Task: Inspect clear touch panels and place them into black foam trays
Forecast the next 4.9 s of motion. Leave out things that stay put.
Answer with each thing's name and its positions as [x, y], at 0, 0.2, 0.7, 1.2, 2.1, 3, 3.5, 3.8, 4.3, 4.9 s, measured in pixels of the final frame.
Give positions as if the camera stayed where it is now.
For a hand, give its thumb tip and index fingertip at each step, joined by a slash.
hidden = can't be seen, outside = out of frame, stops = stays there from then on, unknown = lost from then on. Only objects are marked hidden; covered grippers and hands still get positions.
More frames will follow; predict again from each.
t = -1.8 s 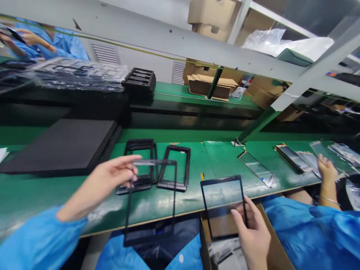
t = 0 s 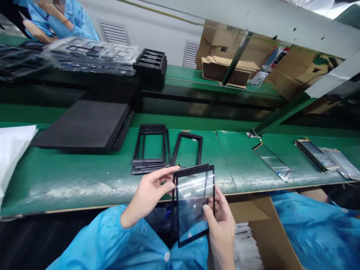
clear touch panel with black border: [195, 206] [194, 206] [192, 205] [193, 202] [187, 218] [184, 222] [183, 218] [182, 215] [183, 218] [184, 210]
black plastic bezel frame: [191, 203] [192, 203] [191, 203] [192, 202] [187, 218] [184, 222] [183, 218] [182, 215] [183, 218] [184, 210]
left hand: [177, 182]/[179, 168] [178, 183]/[179, 168] [177, 180]/[177, 166] [178, 180]/[177, 167] [174, 192]/[175, 181] [174, 185]/[174, 175] [176, 188]/[172, 176] [176, 192]/[175, 180] [175, 189]/[178, 182] [170, 182]/[175, 178]

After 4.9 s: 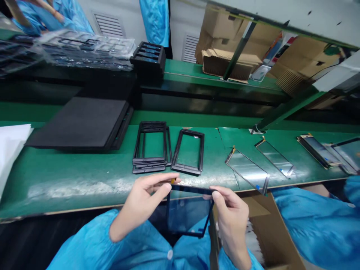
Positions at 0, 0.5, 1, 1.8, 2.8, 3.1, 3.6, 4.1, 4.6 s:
clear touch panel with black border: [189, 211] [186, 216] [185, 207] [185, 200] [185, 206] [183, 209] [184, 215] [190, 214] [190, 200]
black plastic bezel frame: [189, 211] [186, 216] [185, 207] [185, 200] [185, 206] [183, 209] [184, 215] [190, 214] [190, 200]
left hand: [173, 181]/[179, 178] [172, 189]/[177, 181] [179, 196]/[184, 175] [170, 183]/[168, 170] [180, 189]/[188, 182] [183, 192]/[192, 187] [181, 186]/[187, 181] [183, 197]/[187, 177] [171, 180]/[169, 172]
right hand: [213, 190]/[209, 189] [209, 196]/[205, 194] [204, 183]/[198, 176] [222, 182]/[214, 186] [212, 191]/[209, 188] [207, 191]/[204, 187] [215, 182]/[204, 187] [204, 188]/[196, 198] [224, 189]/[219, 182]

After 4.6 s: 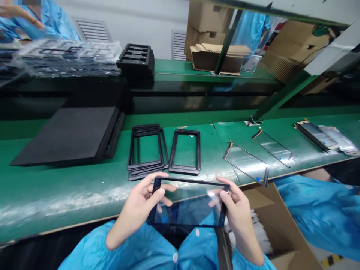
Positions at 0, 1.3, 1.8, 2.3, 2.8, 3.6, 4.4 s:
clear touch panel with black border: [188, 203] [195, 192] [190, 200] [184, 208] [197, 187] [194, 196] [167, 223]
black plastic bezel frame: [188, 203] [195, 192] [190, 200] [184, 208] [197, 187] [194, 196] [167, 223]
left hand: [166, 186]/[165, 176] [180, 218]/[185, 190] [179, 203]/[179, 171] [177, 178]/[174, 174] [170, 187]/[178, 182] [167, 185]/[173, 177] [170, 189]/[176, 191]
right hand: [223, 187]/[217, 180] [203, 186]/[217, 168] [199, 192]/[209, 172] [194, 199]/[204, 178] [204, 191]/[212, 178] [201, 203]/[205, 193] [191, 206]/[187, 189]

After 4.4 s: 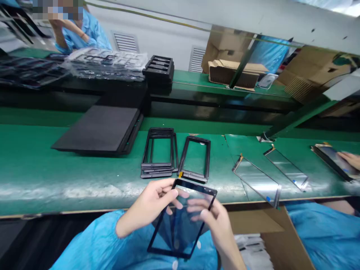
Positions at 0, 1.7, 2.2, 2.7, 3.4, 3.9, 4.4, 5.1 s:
clear touch panel with black border: [182, 218] [99, 130] stops
black plastic bezel frame: [182, 218] [99, 130] stops
clear touch panel with black border: [258, 181] [258, 181] [255, 180] [245, 214] [206, 218] [205, 213] [203, 213] [201, 212]
black plastic bezel frame: [158, 149] [158, 149] [158, 149] [189, 192] [198, 206] [200, 207] [200, 213] [198, 215]
left hand: [182, 189]/[186, 193] [147, 133]/[146, 130] [152, 124]/[153, 120] [180, 168]/[180, 157] [184, 183]/[185, 170] [187, 186]/[188, 171] [186, 186]/[187, 171] [185, 188]/[185, 174]

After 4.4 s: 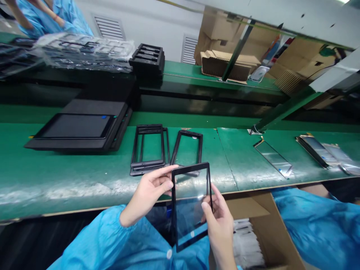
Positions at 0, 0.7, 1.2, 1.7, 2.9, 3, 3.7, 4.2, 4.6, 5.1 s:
clear touch panel with black border: [192, 206] [189, 206] [188, 218] [190, 225] [178, 206] [177, 206] [184, 183] [163, 183] stops
black plastic bezel frame: [191, 205] [189, 208] [187, 218] [189, 225] [176, 207] [175, 207] [183, 183] [162, 183] stops
left hand: [176, 180]/[177, 166] [175, 183]/[175, 169] [174, 191]/[177, 178] [181, 209]/[193, 186] [167, 182]/[160, 175] [166, 183]/[160, 175] [154, 178]/[154, 160] [160, 179]/[149, 158] stops
right hand: [205, 200]/[211, 184] [210, 195]/[218, 179] [212, 187]/[209, 186] [191, 196]/[189, 192] [215, 195]/[210, 191] [215, 196]/[210, 191] [216, 193]/[215, 185] [186, 203]/[179, 189] [184, 208]/[181, 191] [182, 209]/[178, 190]

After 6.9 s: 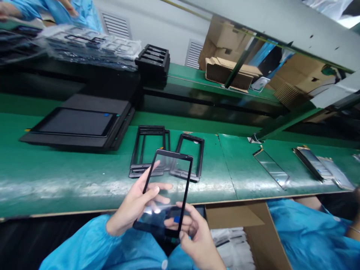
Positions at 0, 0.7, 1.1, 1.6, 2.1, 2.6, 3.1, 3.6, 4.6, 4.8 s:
clear touch panel with black border: [165, 194] [166, 203] [173, 193] [176, 219] [177, 223] [177, 228] [174, 223] [170, 218] [174, 215] [174, 214]
black plastic bezel frame: [165, 194] [166, 203] [173, 193] [176, 219] [177, 223] [177, 228] [174, 223] [170, 218] [174, 215] [174, 214]
left hand: [164, 185]/[155, 164] [166, 192]/[156, 170] [142, 195]/[152, 188] [159, 195]/[156, 185] [162, 201]/[171, 195] [168, 205]/[178, 196] [175, 203]/[183, 197] [173, 202]/[182, 196] [172, 208]/[177, 202] [171, 205]/[177, 200]
right hand: [173, 229]/[175, 205] [183, 209]/[182, 194] [209, 204]/[207, 195] [214, 206]/[211, 197] [212, 207]/[210, 202] [214, 208]/[212, 202] [206, 206]/[204, 200] [200, 199]/[196, 191] [199, 193]/[191, 198] [197, 193]/[190, 198]

